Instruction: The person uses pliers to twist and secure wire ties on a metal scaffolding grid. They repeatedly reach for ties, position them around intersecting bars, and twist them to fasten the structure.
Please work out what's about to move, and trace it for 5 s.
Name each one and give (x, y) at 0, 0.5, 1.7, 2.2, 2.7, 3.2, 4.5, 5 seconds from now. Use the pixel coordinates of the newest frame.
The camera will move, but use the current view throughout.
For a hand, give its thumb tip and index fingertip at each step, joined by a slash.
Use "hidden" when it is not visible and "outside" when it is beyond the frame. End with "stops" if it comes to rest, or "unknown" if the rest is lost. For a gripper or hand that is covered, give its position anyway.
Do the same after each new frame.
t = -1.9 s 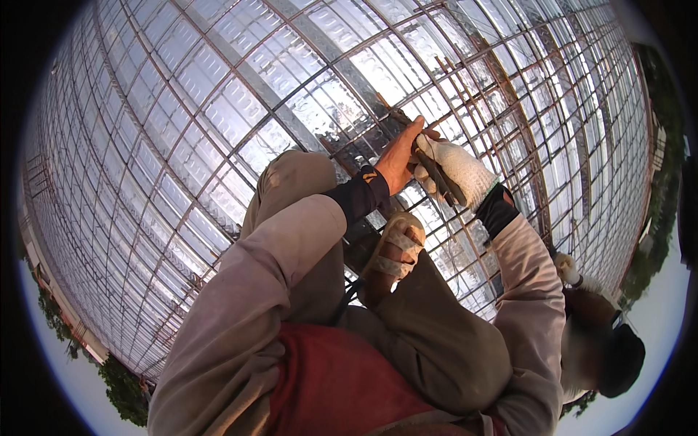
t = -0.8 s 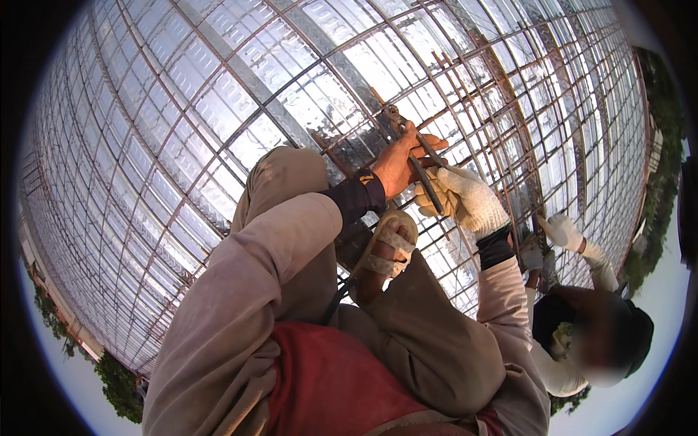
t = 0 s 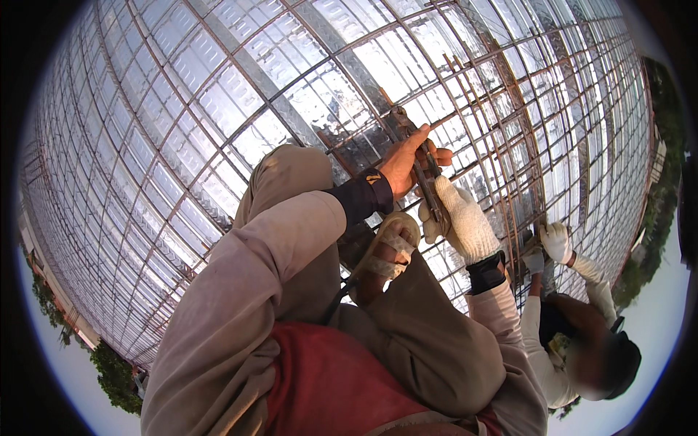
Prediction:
long-handled steel pliers: (423, 165) (425, 160) (427, 160) (433, 161) (433, 158) (426, 159) (436, 236) (431, 256)
left hand: (424, 125)/(432, 151) (431, 129)/(441, 151) (432, 127)/(448, 147) (434, 124)/(446, 148) (436, 128)/(447, 151) (432, 128)/(444, 151) (429, 223)/(426, 220) (425, 224)/(418, 221)
right hand: (441, 182)/(426, 195) (451, 182)/(426, 200) (448, 177)/(431, 200) (461, 162)/(440, 191) (443, 181)/(450, 180) (439, 191)/(454, 165) (429, 282)/(422, 250) (425, 286)/(431, 270)

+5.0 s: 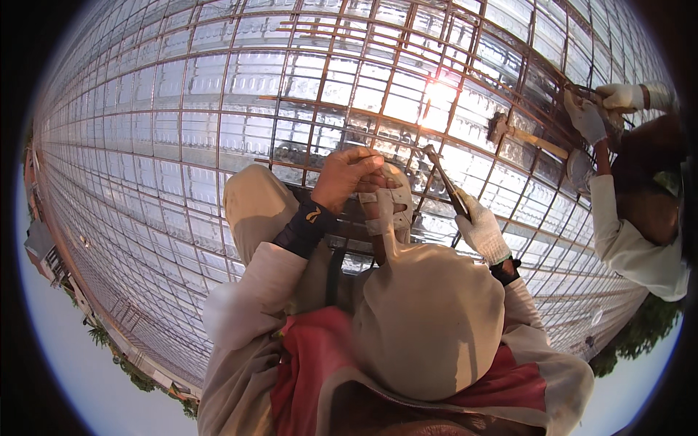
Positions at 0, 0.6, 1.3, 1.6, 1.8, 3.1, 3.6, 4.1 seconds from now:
long-handled steel pliers: (447, 182) (421, 154) (422, 155) (417, 162) (419, 160) (423, 175) stops
thin tie wire: (376, 156) hidden hidden hidden hidden (321, 104) (359, 131) (366, 116)
left hand: (379, 159)/(380, 161) (373, 142)/(371, 150) (353, 123)/(360, 106) (360, 128)/(362, 113) (347, 113)/(357, 114) (316, 103)/(318, 97) (326, 108)/(325, 95) (328, 114)/(324, 110)
right hand: (460, 216)/(458, 195) (411, 167)/(407, 165) (401, 161)/(394, 162) (384, 171)/(377, 170) (388, 181)/(378, 179) (421, 149)/(416, 143) (398, 144)/(391, 145) (422, 116)/(414, 106)

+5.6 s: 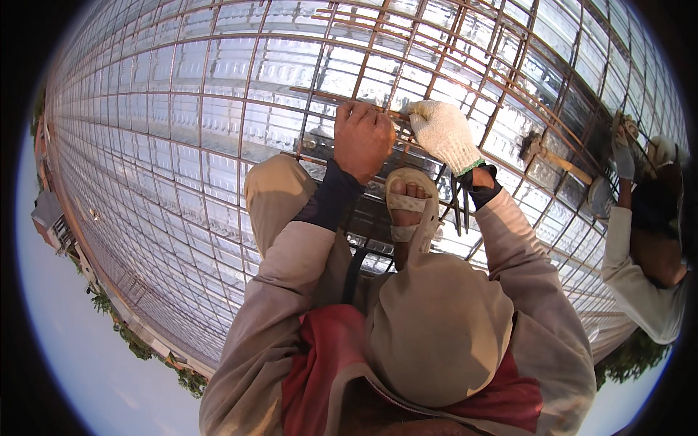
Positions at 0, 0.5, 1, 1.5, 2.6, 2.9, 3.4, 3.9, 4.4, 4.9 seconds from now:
long-handled steel pliers: (458, 198) (458, 198) (458, 198) (458, 198) (458, 198) (458, 198) (458, 198) (458, 198) (460, 188) (467, 181)
thin tie wire: (397, 114) (389, 110) (393, 112) (393, 108) (381, 114) (397, 106) (389, 112) (388, 106) hidden hidden
left hand: (383, 127)/(379, 121) (383, 107)/(380, 105) (399, 107)/(393, 106) (396, 101)/(395, 100) (367, 113)/(367, 109) (394, 97)/(391, 95) (382, 132)/(393, 123) (391, 108)/(388, 104) (268, 91)/(259, 83) (231, 143)/(212, 150)
right hand: (414, 113)/(410, 111) (404, 114)/(391, 112) (371, 162)/(370, 154) (365, 161)/(360, 163) (399, 118)/(402, 111) (390, 123)/(396, 124) (465, 101)/(428, 111) (431, 191)/(423, 186) (458, 209)/(468, 199) (477, 197)/(482, 190)

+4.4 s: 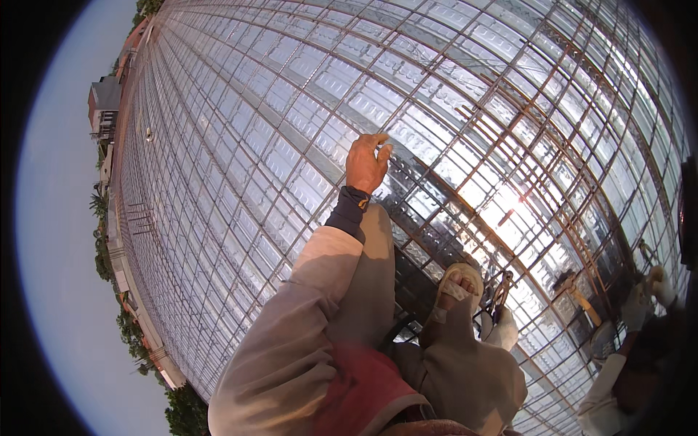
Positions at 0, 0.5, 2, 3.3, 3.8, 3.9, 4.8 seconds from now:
long-handled steel pliers: (499, 296) (500, 297) (599, 333) (497, 232) (480, 230) stops
left hand: (389, 148)/(384, 137) (323, 169)/(301, 164) (324, 158)/(298, 157) (328, 159)/(298, 159) stops
right hand: (485, 315)/(496, 310) (503, 311)/(509, 307) (560, 345)/(581, 328) (520, 252)/(527, 216) (515, 244)/(522, 232) (519, 243)/(525, 234) (518, 257)/(522, 238)

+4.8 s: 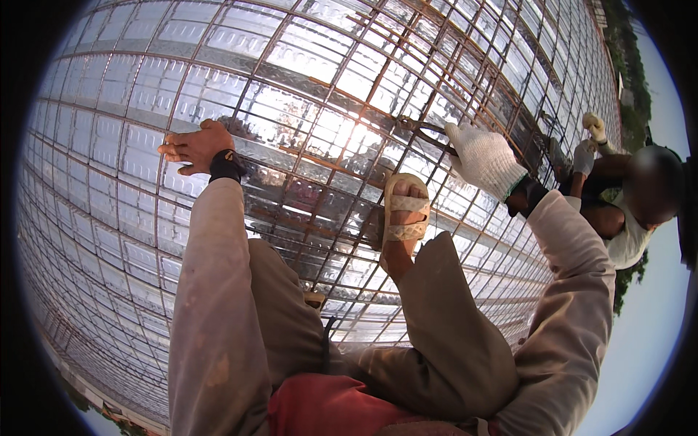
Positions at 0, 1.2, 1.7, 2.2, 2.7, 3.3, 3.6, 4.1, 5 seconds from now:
long-handled steel pliers: (430, 133) (437, 119) (441, 144) (431, 131) (434, 139) (437, 127) (441, 138) (440, 144) (437, 171)
left hand: (203, 125)/(168, 139) (202, 123)/(167, 138) (204, 119)/(167, 127) (203, 120)/(166, 127) (203, 121)/(167, 126) (205, 119)/(168, 124) (205, 118)/(169, 123) (205, 118)/(168, 123) (211, 95)/(187, 90)
right hand: (458, 148)/(456, 129) (473, 125)/(475, 113) (458, 148)/(461, 171) (465, 150)/(468, 135) (456, 162)/(462, 164) (480, 142)/(476, 127) (464, 159)/(468, 156) (463, 168)/(469, 152) (439, 182)/(429, 188)

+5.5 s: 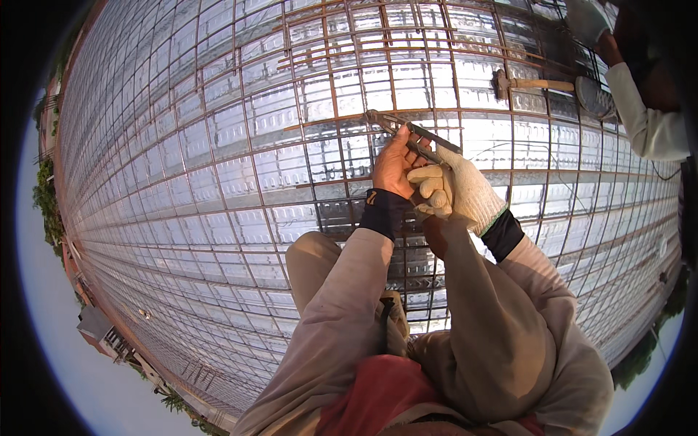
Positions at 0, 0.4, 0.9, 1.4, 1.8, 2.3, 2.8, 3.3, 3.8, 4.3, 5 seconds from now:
long-handled steel pliers: (412, 135) (425, 128) (432, 148) (421, 167) (386, 168) (364, 148) (395, 136) (395, 136) (395, 136) hidden hidden
thin tie wire: hidden hidden hidden hidden hidden (475, 142) (433, 148) (492, 133) (482, 136) (457, 131) (451, 127)
left hand: (400, 127)/(413, 132) (421, 138)/(422, 141) (430, 167)/(431, 164) (409, 189)/(411, 184) (366, 180)/(370, 182) (347, 154)/(336, 145) (399, 138)/(398, 132) (425, 102)/(418, 83) (308, 80)/(304, 75) (386, 108)/(394, 98) (400, 103)/(406, 101)
right hand: (439, 151)/(415, 165) (438, 156)/(443, 121) (442, 165)/(439, 156) (449, 156)/(440, 158) (500, 148)/(491, 141) (492, 149)/(483, 152) (462, 162)/(452, 161) (518, 148)/(506, 158) (507, 150)/(503, 151) (467, 134)/(460, 143) (462, 132)/(463, 134)

